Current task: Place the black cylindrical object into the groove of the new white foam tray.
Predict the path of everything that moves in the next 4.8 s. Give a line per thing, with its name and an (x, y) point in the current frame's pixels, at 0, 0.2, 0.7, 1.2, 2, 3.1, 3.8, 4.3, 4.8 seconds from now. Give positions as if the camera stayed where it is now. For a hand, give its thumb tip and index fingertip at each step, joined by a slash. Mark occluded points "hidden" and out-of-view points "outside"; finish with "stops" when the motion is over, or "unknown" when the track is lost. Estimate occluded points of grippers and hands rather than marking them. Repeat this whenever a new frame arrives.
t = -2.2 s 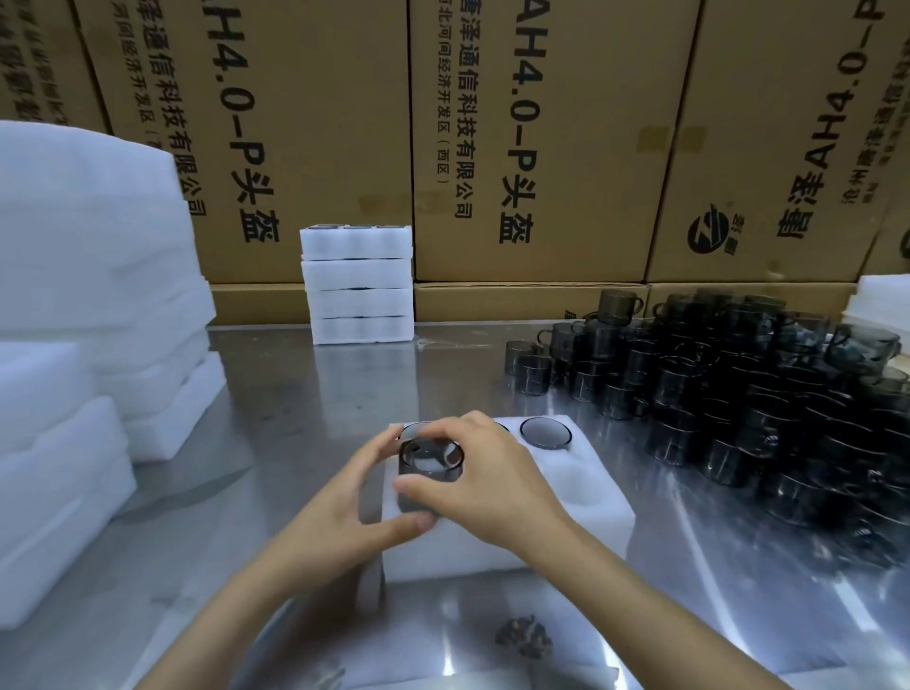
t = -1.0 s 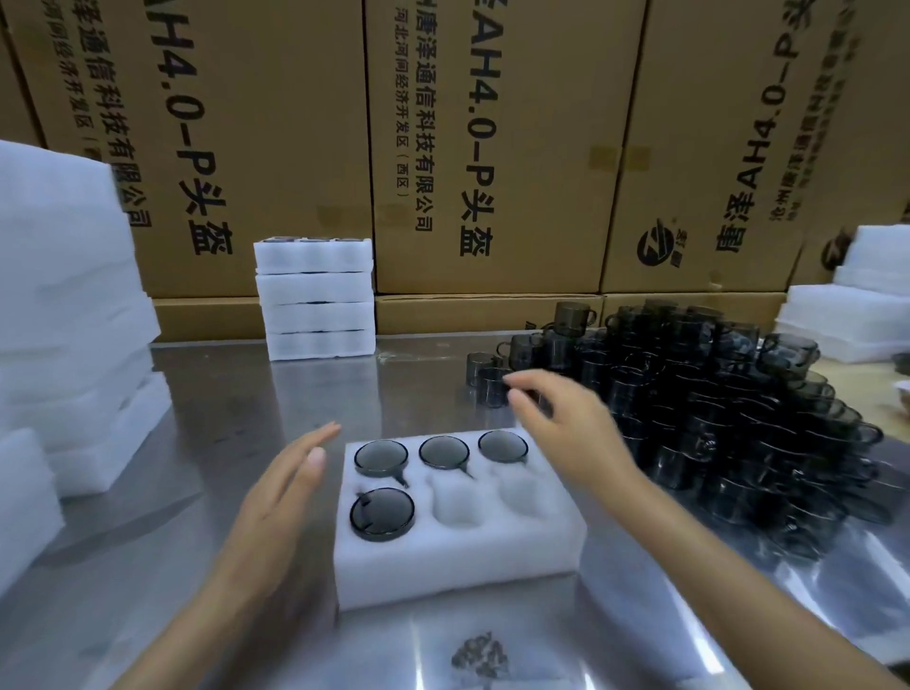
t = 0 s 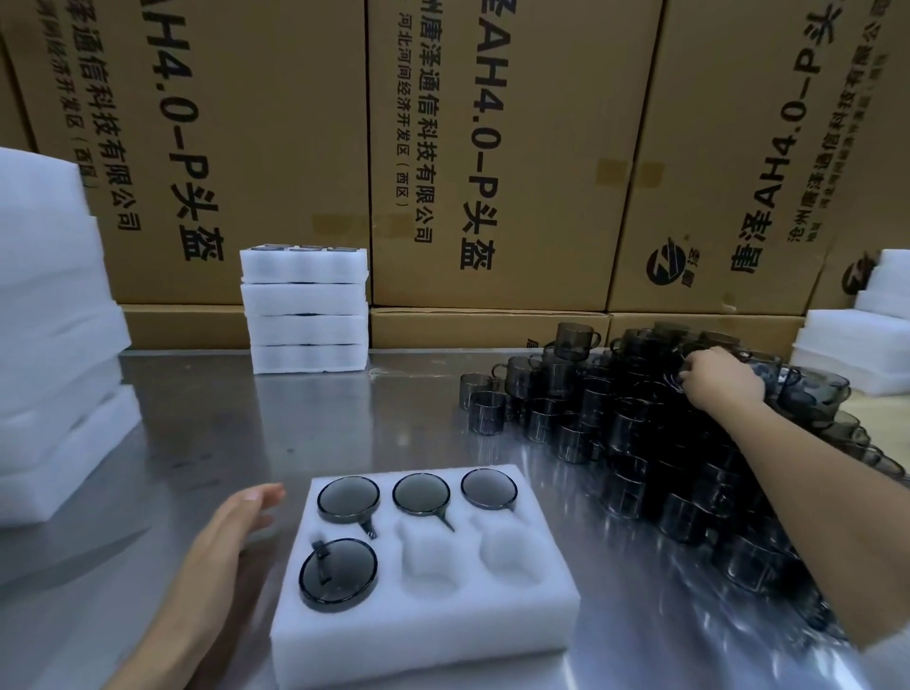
smoky black glass cup: (697, 363) (670, 331) (425, 558) (422, 550) (422, 577) (435, 568) stops
smoky black glass cup: hidden hidden hidden hidden hidden hidden (724, 364) (730, 365) (688, 338)
left hand: (250, 497)/(288, 491) (252, 493)/(290, 490) (285, 514)/(312, 497) (304, 547)/(331, 511) (400, 650)/(429, 538) (273, 491)/(311, 495) (277, 491)/(306, 491) (272, 492)/(308, 498) (279, 493)/(319, 497)
right hand: (693, 374)/(695, 379) (673, 333)/(673, 338) (423, 567)/(454, 577) (425, 577)/(438, 565) (409, 632)/(395, 529) (722, 376)/(725, 353) (718, 381)/(723, 371) (743, 391)/(742, 399) (696, 354)/(701, 348)

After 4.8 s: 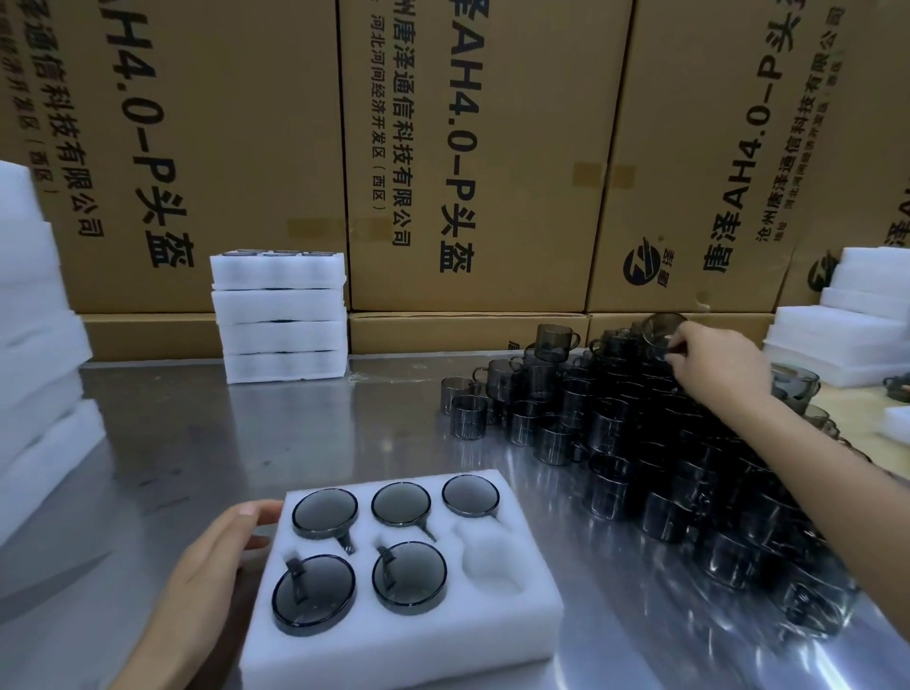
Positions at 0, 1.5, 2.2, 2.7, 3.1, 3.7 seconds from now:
smoky black glass cup: (314, 593) (314, 593) (314, 593) (314, 593) (314, 593) (293, 572)
smoky black glass cup: (409, 576) (409, 576) (409, 576) (409, 576) (399, 567) (384, 553)
smoky black glass cup: (664, 337) (508, 547) (493, 551) (489, 560) (494, 569) (464, 539)
left hand: (251, 509)/(294, 512) (492, 626)/(479, 484) (478, 631)/(470, 488) (475, 649)/(489, 510) (472, 650)/(490, 520) (316, 675)/(302, 527)
right hand: (672, 352)/(677, 347) (464, 548)/(492, 493) (450, 569)/(474, 495) (501, 599)/(471, 527) (499, 609)/(471, 542) (468, 615)/(470, 526)

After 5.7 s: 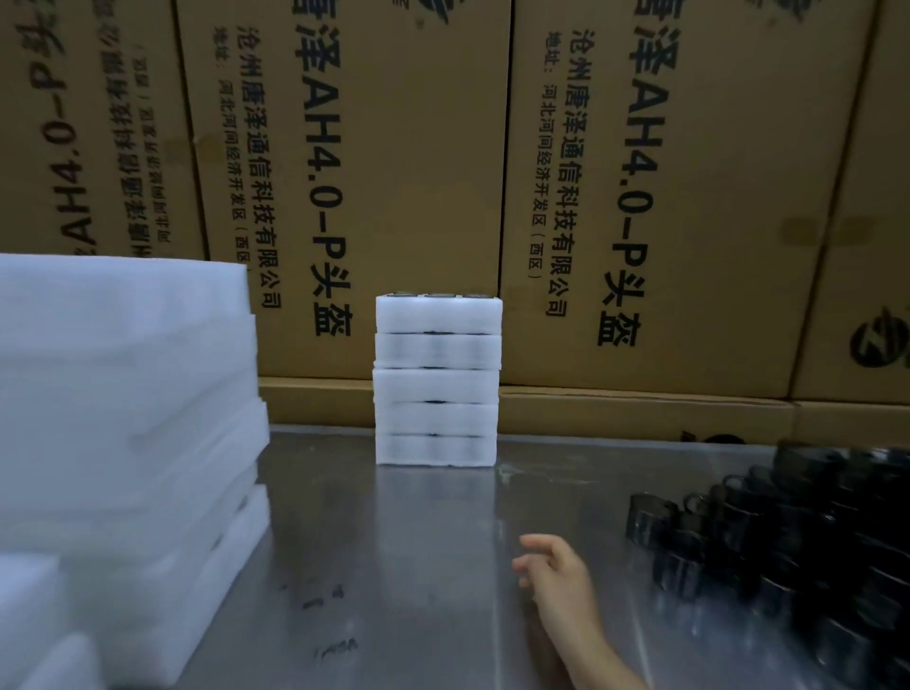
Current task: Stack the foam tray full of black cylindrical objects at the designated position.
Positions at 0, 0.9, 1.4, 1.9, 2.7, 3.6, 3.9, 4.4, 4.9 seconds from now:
white foam tray: (26, 598) (26, 598) (240, 686) outside outside outside outside outside outside
smoky black glass cup: hidden hidden hidden hidden hidden outside (902, 516) outside outside

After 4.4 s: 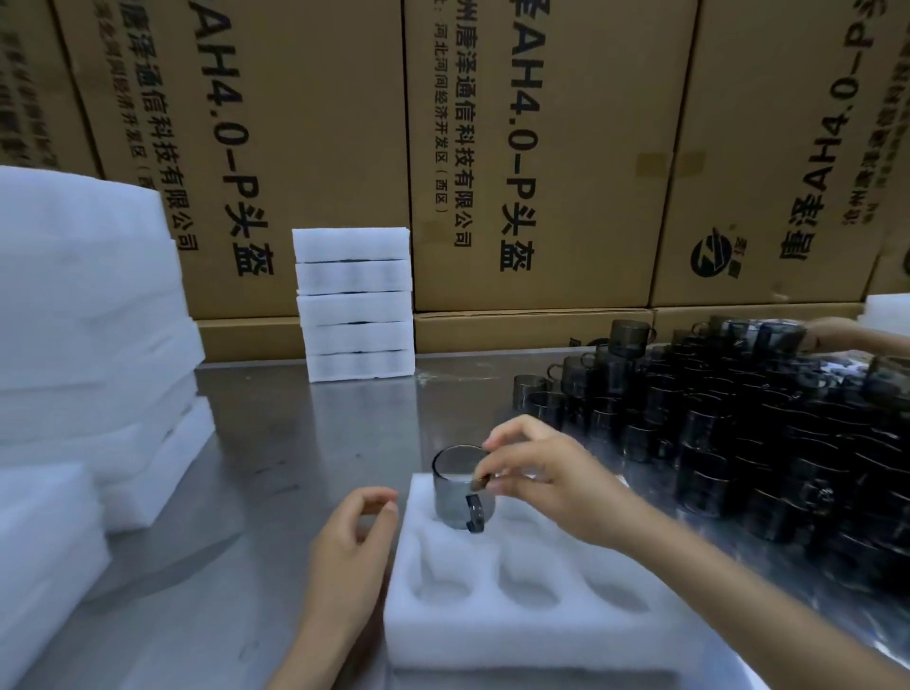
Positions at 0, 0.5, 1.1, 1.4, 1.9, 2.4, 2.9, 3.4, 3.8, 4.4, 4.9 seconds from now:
white foam tray: (533, 576) (539, 564) (500, 513) stops
smoky black glass cup: (464, 487) (447, 471) (425, 450) (424, 451) (428, 462) stops
smoky black glass cup: (630, 339) (630, 339) (630, 339) (630, 339) (630, 339) (630, 339) (628, 337) (624, 338) (591, 367) (485, 444) (483, 451)
left hand: (391, 508)/(402, 500) (420, 552)/(429, 458) (407, 507)/(411, 422) (400, 510)/(415, 436) (408, 469)/(423, 406) (391, 461)/(395, 435) (351, 450)/(372, 440) (382, 451)/(390, 441) (403, 464)/(400, 437) (422, 510)/(435, 462) (410, 519)/(435, 460)
right hand: (488, 488)/(472, 491) (478, 459)/(466, 466) (457, 440)/(444, 445) (456, 431)/(441, 444) (456, 459)/(421, 418) (440, 462)/(427, 433) (607, 341)/(610, 328) (638, 350)/(621, 348) (574, 351)/(580, 324) (461, 413)/(457, 419) (452, 432)/(448, 437)

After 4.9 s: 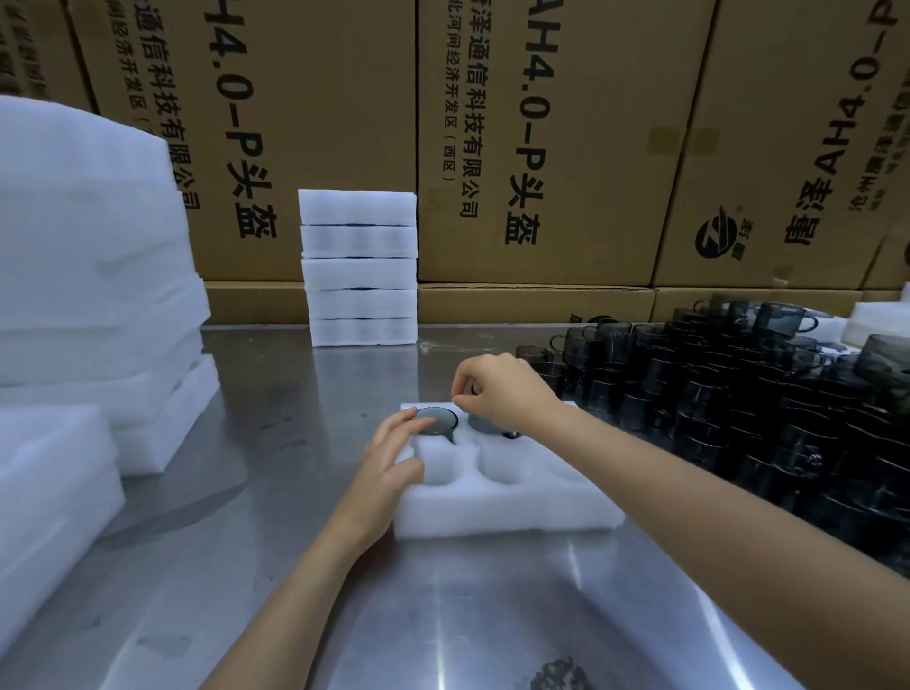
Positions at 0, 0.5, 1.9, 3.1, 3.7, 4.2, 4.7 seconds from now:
smoky black glass cup: hidden hidden hidden (555, 373) (535, 390) (555, 398) (549, 409)
left hand: (417, 470)/(441, 418) (421, 480)/(439, 425) (380, 424)/(396, 402) (482, 414)/(479, 377) (543, 418)/(517, 379) (531, 432)/(522, 390) (538, 435)/(541, 374)
right hand: (458, 392)/(454, 397) (455, 392)/(463, 368) (609, 393)/(602, 371) (555, 406)/(563, 398) (528, 403)/(542, 358) (564, 410)/(566, 355) (564, 417)/(547, 365)

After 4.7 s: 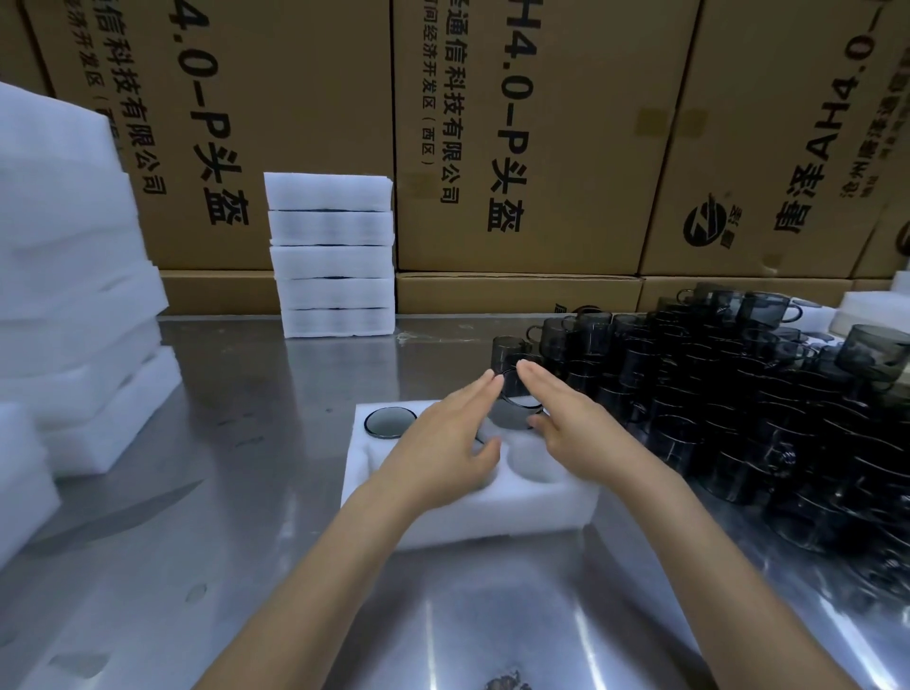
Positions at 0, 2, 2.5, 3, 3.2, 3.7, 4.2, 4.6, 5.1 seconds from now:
smoky black glass cup: (874, 351) (903, 347) (872, 341) (835, 316) (779, 292) (439, 437) (375, 464) (384, 465) (384, 474)
right hand: (531, 412)/(515, 357) (815, 339)/(852, 322) (858, 343)/(852, 330) (823, 319)/(815, 301) (764, 290)/(761, 261) (439, 435)/(429, 402) (364, 471)/(375, 480) (415, 462)/(397, 403) (405, 495)/(388, 446)

